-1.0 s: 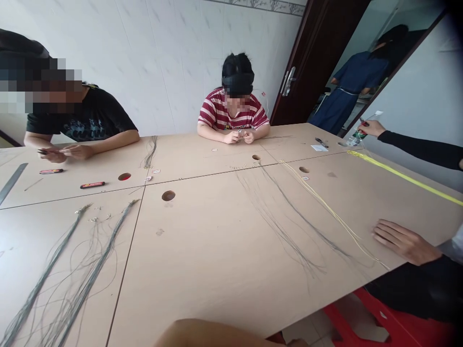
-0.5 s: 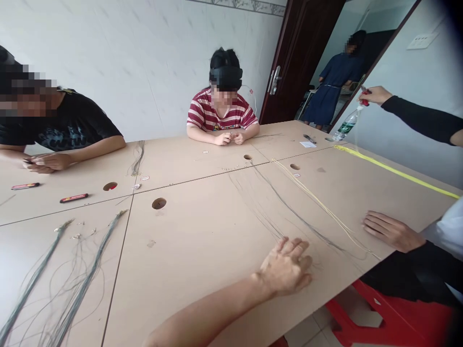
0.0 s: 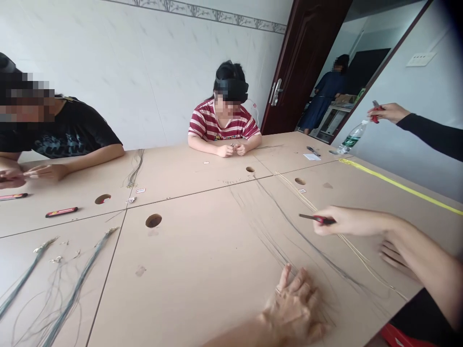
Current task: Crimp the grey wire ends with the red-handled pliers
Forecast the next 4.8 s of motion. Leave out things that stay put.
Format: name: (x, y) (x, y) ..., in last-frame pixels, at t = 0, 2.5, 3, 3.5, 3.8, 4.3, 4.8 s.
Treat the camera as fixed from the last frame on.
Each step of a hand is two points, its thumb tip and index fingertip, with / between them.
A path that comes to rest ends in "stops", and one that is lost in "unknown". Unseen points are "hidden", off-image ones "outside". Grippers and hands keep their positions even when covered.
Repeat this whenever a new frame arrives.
red-handled pliers: (320, 220) hidden (208, 231) (204, 238) (204, 239) (139, 243) (140, 242)
left hand: (334, 333)/(321, 289) (119, 283)/(131, 275) (76, 252)/(69, 253) (72, 248)/(69, 253) (62, 248)/(55, 257) (61, 264)/(58, 257) (52, 259)/(54, 249)

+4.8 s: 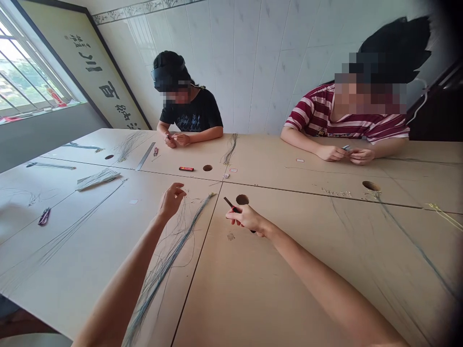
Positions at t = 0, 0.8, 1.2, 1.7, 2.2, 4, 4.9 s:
red-handled pliers: (236, 209) (218, 208) (217, 213) (218, 210) (219, 209) outside (326, 215)
single thin grey wire: hidden hidden hidden hidden (202, 211) (287, 246) (289, 253)
left hand: (184, 194)/(185, 188) (203, 200)/(198, 189) (206, 206)/(208, 192) (198, 205)/(199, 195) (204, 228)/(199, 214) (201, 227)/(194, 210) (286, 209)/(286, 206)
right hand: (226, 216)/(229, 219) (207, 200)/(207, 207) (207, 201)/(206, 205) (210, 197)/(207, 200) (211, 195)/(207, 198) outside (309, 208)/(308, 221)

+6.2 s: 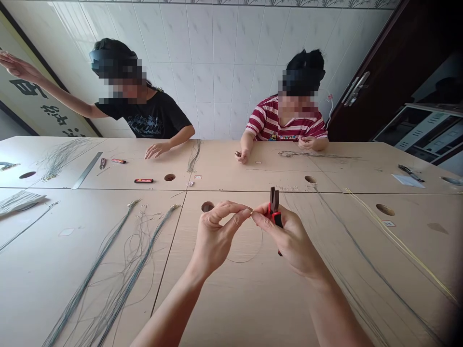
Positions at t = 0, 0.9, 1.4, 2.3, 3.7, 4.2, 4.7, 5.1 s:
red-handled pliers: (274, 212) (285, 214) (281, 221) (287, 220) (287, 221) (286, 218) (284, 228) (288, 227)
single thin grey wire: (246, 260) (250, 261) (249, 260) (251, 260) (254, 260) stops
left hand: (249, 213)/(254, 216) (254, 218)/(256, 220) (253, 217)/(251, 230) (252, 218)/(251, 225) (251, 219)/(253, 224) (250, 219)/(258, 223) (253, 225)/(254, 234) (254, 222)/(253, 232)
right hand: (254, 213)/(257, 224) (262, 215)/(264, 226) (259, 218)/(263, 225) (265, 218)/(270, 226) (265, 221)/(266, 226) (264, 219)/(270, 229) (265, 225)/(271, 232) (269, 225)/(264, 219)

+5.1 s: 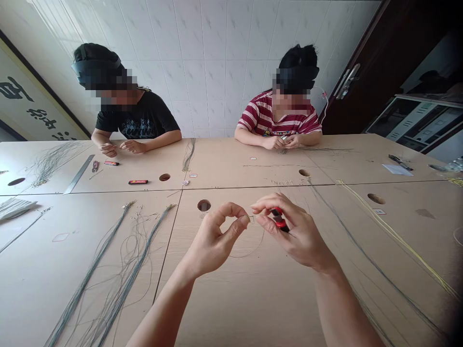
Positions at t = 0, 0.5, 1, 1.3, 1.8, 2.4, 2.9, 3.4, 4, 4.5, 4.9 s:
red-handled pliers: (279, 220) (276, 213) (276, 214) (275, 214) (278, 209) (263, 220) (264, 213) (272, 210) stops
single thin grey wire: (248, 254) (248, 255) (248, 256) (248, 255) (249, 256) (246, 257) (250, 255) (247, 258) (243, 263) stops
left hand: (246, 217)/(245, 226) (239, 211)/(241, 218) (242, 214)/(247, 218) (244, 214)/(247, 221) (236, 210)/(241, 215) (237, 211)/(243, 215) (233, 220)/(250, 211) (230, 214)/(241, 207) (245, 210)/(247, 215) (245, 210)/(245, 218) (246, 209)/(246, 220)
right hand: (261, 219)/(255, 213) (256, 212)/(258, 216) (256, 214)/(252, 209) (255, 212)/(260, 218) (257, 207)/(260, 215) (250, 216)/(245, 217) (249, 209)/(252, 217) (254, 207)/(257, 216) (250, 215)/(254, 224) (255, 212)/(256, 226) (253, 214)/(256, 228)

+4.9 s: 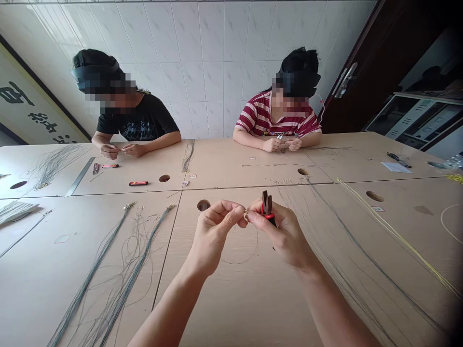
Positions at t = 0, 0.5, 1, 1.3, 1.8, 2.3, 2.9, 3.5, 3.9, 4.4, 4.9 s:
left hand: (243, 208)/(243, 218) (239, 210)/(241, 214) (237, 213)/(246, 216) (238, 213)/(246, 216) (240, 209)/(242, 218) (241, 209)/(247, 206) (243, 210)/(245, 216) (235, 213)/(240, 224) (236, 213)/(242, 226) (237, 214)/(241, 227) (234, 204)/(243, 210)
right hand: (250, 213)/(253, 226) (246, 212)/(244, 225) (246, 212)/(247, 226) (249, 211)/(251, 225) (256, 204)/(255, 213) (253, 208)/(253, 219) (251, 208)/(253, 220) (248, 214)/(255, 225) (248, 214)/(258, 226) (247, 215)/(261, 226) (253, 212)/(260, 222)

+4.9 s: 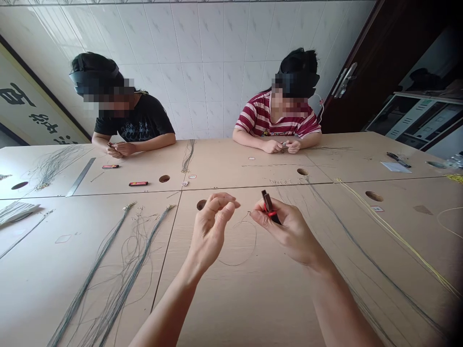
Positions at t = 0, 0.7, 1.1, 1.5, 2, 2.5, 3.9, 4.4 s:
red-handled pliers: (271, 209) (299, 206) (288, 208) (301, 211) (286, 211) (273, 222) (300, 205) (291, 207)
single thin grey wire: (240, 263) (229, 288) (257, 241) (257, 252) (264, 259) (233, 220) (243, 271) (243, 246)
left hand: (233, 204)/(242, 210) (265, 230)/(264, 262) (188, 219)/(224, 305) (235, 179)/(251, 191) (287, 318)/outside (199, 178)/(226, 173) (273, 237)/(281, 281) (236, 193)/(229, 222)
right hand: (251, 212)/(258, 222) (290, 191)/(293, 196) (279, 194)/(284, 202) (287, 200)/(293, 212) (277, 202)/(281, 212) (258, 217)/(262, 230) (278, 200)/(278, 212) (272, 203)/(273, 209)

